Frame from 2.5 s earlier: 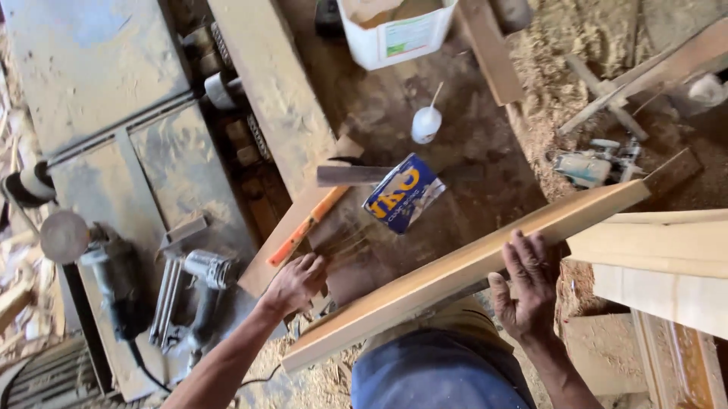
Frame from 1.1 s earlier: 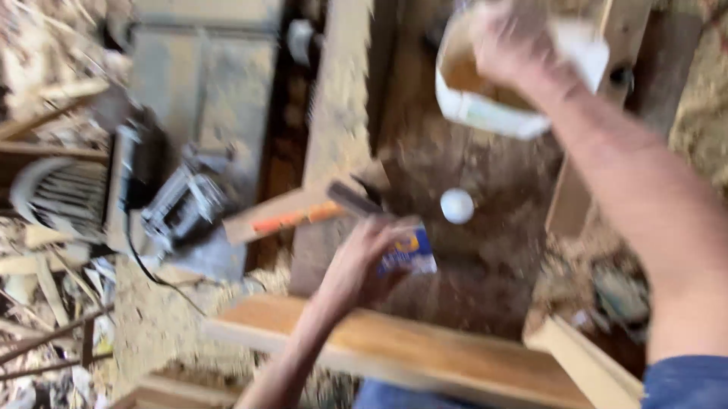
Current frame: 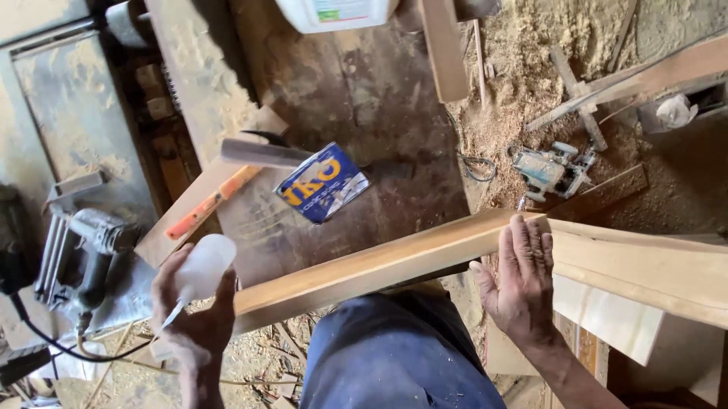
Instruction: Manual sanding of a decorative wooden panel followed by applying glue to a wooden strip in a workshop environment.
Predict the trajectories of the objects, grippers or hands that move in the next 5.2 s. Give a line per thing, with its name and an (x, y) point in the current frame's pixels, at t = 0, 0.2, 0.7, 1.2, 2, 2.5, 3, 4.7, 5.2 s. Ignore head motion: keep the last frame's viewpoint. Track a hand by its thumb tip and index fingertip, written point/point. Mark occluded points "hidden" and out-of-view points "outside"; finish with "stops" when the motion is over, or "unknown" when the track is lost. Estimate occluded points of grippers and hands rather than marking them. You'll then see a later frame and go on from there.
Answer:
small white glue bottle with long nozzle: (205, 268) (208, 276) (218, 266) (216, 268) (212, 270) (210, 270) (208, 272) (229, 211) (271, 185)
left hand: (233, 269)/(182, 256) (234, 276)/(190, 260) (243, 268)/(201, 249) (236, 268)/(195, 249) (234, 271)/(192, 250) (232, 273)/(188, 251) (230, 276)/(192, 252) (250, 217)/(220, 192) (283, 202)/(267, 168)
right hand: (471, 266)/(505, 225) (396, 298)/(425, 253) (414, 275)/(440, 241) (381, 285)/(384, 256) (301, 326)/(301, 298) (412, 272)/(429, 242) (490, 252)/(519, 222) unknown

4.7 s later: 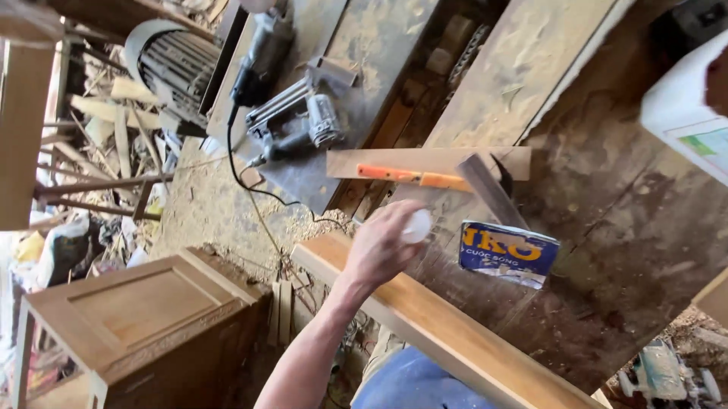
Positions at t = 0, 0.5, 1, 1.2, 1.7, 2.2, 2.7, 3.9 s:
long wooden board: (444, 337) (444, 337) (451, 399) (445, 373) (422, 399) (419, 399) (441, 392) (457, 383)
small white glue bottle with long nozzle: (415, 226) (454, 220) (442, 230) stops
left hand: (422, 241)/(423, 207) (447, 237)/(464, 204) (304, 258)/(311, 237) (283, 284)/(307, 262) (294, 270)/(312, 261) (296, 269)/(312, 259) (287, 256)/(313, 255) (350, 242)/(365, 218)

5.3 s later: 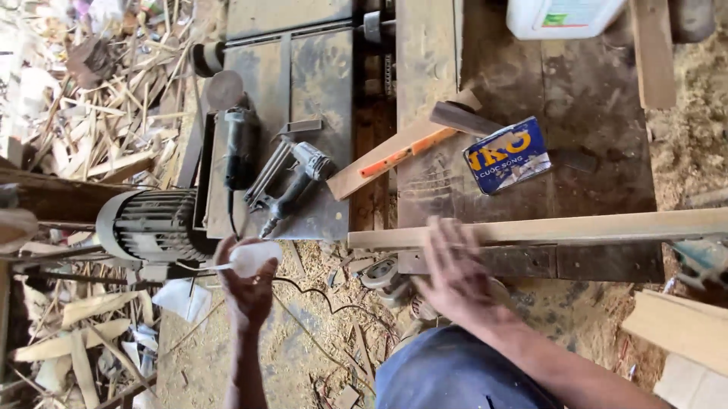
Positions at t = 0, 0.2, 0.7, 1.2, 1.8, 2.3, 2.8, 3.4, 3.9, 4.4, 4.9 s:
small white glue bottle with long nozzle: (255, 259) (276, 276) (292, 307) (297, 309) (304, 294) (314, 295) (334, 323) (316, 322) (358, 314) (359, 311) (338, 316)
left hand: (274, 256)/(233, 235) (292, 278)/(249, 255) (306, 316)/(280, 291) (312, 322)/(276, 295) (316, 308)/(285, 278) (326, 310)/(293, 280) (345, 331)/(325, 300) (324, 337)/(302, 309) (371, 322)/(353, 294) (373, 317)/(355, 290) (348, 325)/(333, 298)
right hand: (410, 276)/(420, 234) (358, 282)/(352, 240) (381, 267)/(360, 231) (393, 258)/(377, 223) (466, 263)/(480, 218) (495, 271)/(530, 224) (538, 251)/(562, 218) (457, 231)/(447, 218) (586, 254)/(623, 203) stops

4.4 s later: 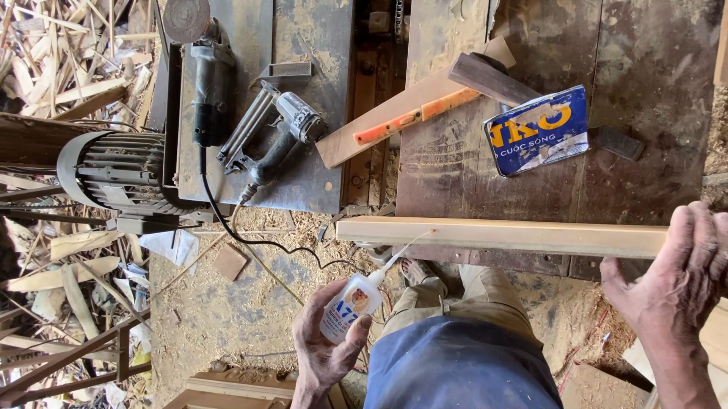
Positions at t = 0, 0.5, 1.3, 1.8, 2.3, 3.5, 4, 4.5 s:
small white glue bottle with long nozzle: (349, 308) (324, 313) (299, 315) (291, 316) (286, 319) hidden hidden outside
left hand: (364, 318)/(345, 284) (335, 325)/(319, 291) (310, 327)/(294, 298) (303, 324)/(286, 297) (298, 323)/(277, 297) unknown

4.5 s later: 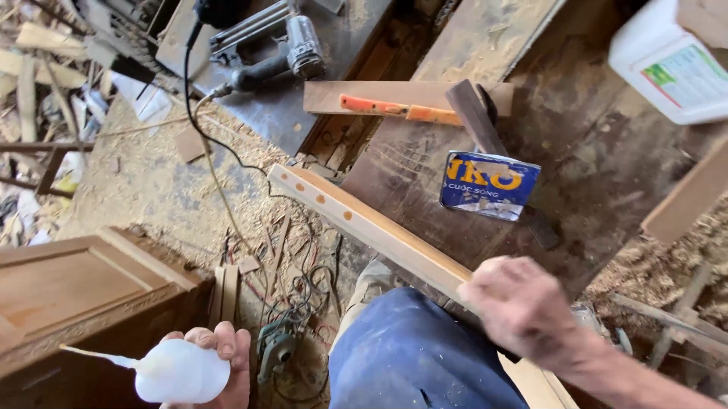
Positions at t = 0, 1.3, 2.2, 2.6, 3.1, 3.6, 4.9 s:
small white glue bottle with long nozzle: (182, 373) (189, 331) (271, 318) (326, 315) (344, 320) (345, 314) (289, 289)
left hand: (175, 404)/(176, 339) (169, 358)/(195, 297) (265, 345)/(262, 293) (327, 332)/(327, 294) (350, 337)/(349, 298) (347, 330)/(348, 293) (292, 302)/(288, 269)
right hand: (477, 283)/(468, 280) (500, 337)/(514, 318) (374, 277)/(394, 244) (486, 335)/(548, 318) (500, 341)/(566, 327) (502, 342)/(566, 327) (507, 343)/(571, 329)

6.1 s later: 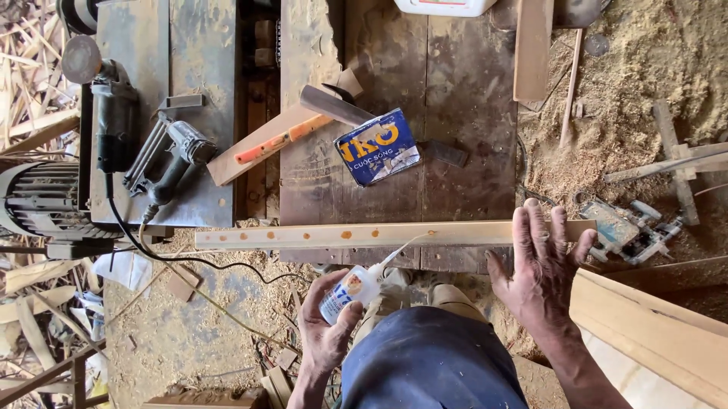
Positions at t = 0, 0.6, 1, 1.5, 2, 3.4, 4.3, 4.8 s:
small white glue bottle with long nozzle: (348, 295) (330, 300) (372, 293) (396, 286) (418, 279) (470, 268) (471, 272) (476, 271)
left hand: (357, 306)/(349, 277) (327, 314)/(327, 282) (375, 307)/(369, 275) (402, 300)/(393, 269) (430, 290)/(417, 260) (483, 278)/(468, 249) (486, 285)/(471, 254) (488, 285)/(476, 254)
right hand: (486, 254)/(520, 210) (450, 261)/(469, 219) (535, 254)/(579, 215) (549, 252)/(596, 219) (557, 251)/(609, 215) (561, 256)/(603, 220) (560, 256)/(605, 217) (564, 260)/(606, 223)

